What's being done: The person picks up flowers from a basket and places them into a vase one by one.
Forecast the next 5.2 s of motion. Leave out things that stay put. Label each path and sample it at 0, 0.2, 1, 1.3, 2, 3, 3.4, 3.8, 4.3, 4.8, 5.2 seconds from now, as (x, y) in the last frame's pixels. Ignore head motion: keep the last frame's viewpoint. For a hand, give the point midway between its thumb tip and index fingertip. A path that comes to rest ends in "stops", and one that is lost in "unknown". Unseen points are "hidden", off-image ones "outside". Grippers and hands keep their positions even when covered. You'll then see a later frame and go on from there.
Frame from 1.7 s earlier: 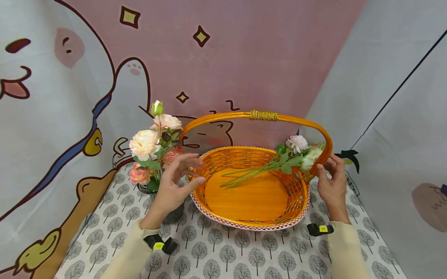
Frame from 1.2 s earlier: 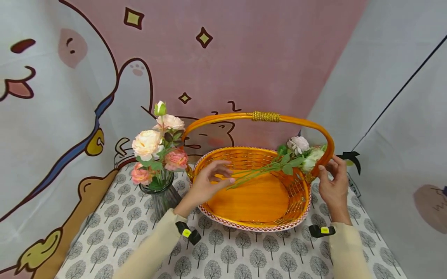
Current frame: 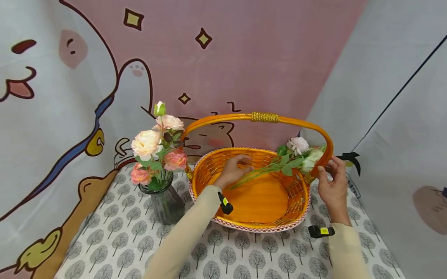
pale green rose: (289, 164) (289, 164) (290, 164) (289, 164) (287, 163) (280, 156) (283, 167) (284, 165) (232, 141) (190, 124) (158, 115)
left hand: (259, 165) (259, 167) (256, 177) (256, 177) (258, 176) (258, 175) (257, 182) (255, 182) (227, 168) (193, 151) (171, 139)

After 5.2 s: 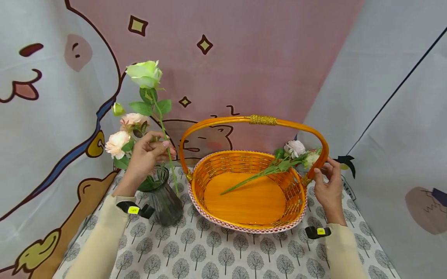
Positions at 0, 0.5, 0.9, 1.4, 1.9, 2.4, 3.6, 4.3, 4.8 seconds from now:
pale green rose: (160, 116) (155, 112) (155, 104) (144, 97) (157, 108) (168, 125) (185, 157) stops
left hand: (173, 140) (168, 137) (169, 130) (161, 120) (168, 129) (174, 137) (179, 150) (183, 150) (211, 163)

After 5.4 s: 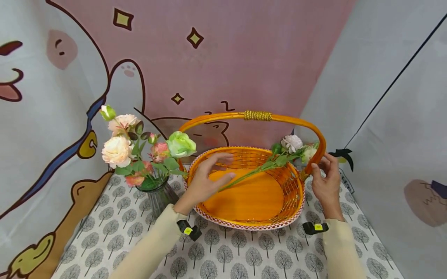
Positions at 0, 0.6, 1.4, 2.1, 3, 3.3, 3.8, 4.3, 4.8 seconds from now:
red rose: hidden hidden hidden (268, 161) (270, 154) (268, 151) (269, 146) (275, 153) (272, 161)
left hand: (239, 166) (257, 164) (264, 167) (263, 170) (259, 171) (259, 168) (261, 164) (264, 165) (259, 173)

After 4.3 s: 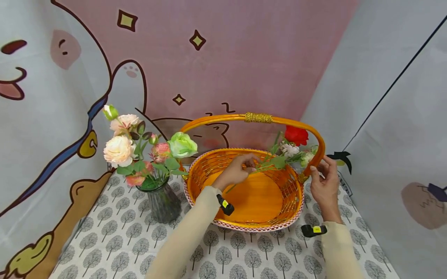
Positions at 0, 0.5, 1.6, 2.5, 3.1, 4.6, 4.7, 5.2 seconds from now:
red rose: (275, 155) (272, 162) (224, 138) (155, 104) (134, 91) (160, 123) (162, 127) (168, 130)
left hand: (264, 166) (259, 174) (220, 160) (162, 129) (147, 113) (162, 137) (161, 137) (161, 133)

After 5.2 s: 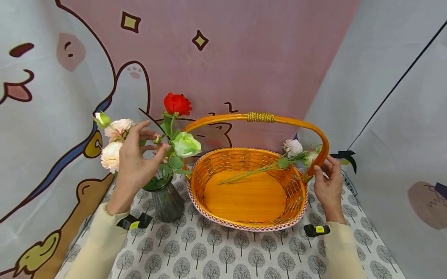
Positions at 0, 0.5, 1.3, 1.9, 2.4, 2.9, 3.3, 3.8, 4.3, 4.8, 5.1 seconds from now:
left hand: (164, 134) (183, 143) (223, 159) (242, 163) (255, 163) (267, 164) (270, 169) (270, 172) (268, 176) stops

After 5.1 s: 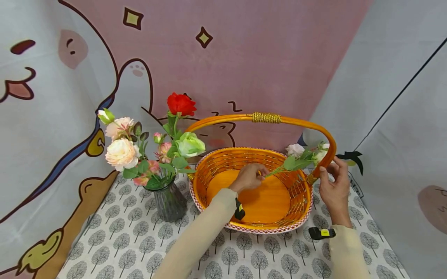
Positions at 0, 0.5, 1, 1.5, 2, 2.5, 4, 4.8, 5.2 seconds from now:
white rose: (293, 163) (292, 159) (287, 150) (291, 147) (291, 153) (276, 161) (243, 185) (205, 140) (178, 116)
left hand: (270, 179) (270, 176) (270, 172) (271, 168) (262, 169) (249, 177) (213, 205) (190, 180) (177, 160)

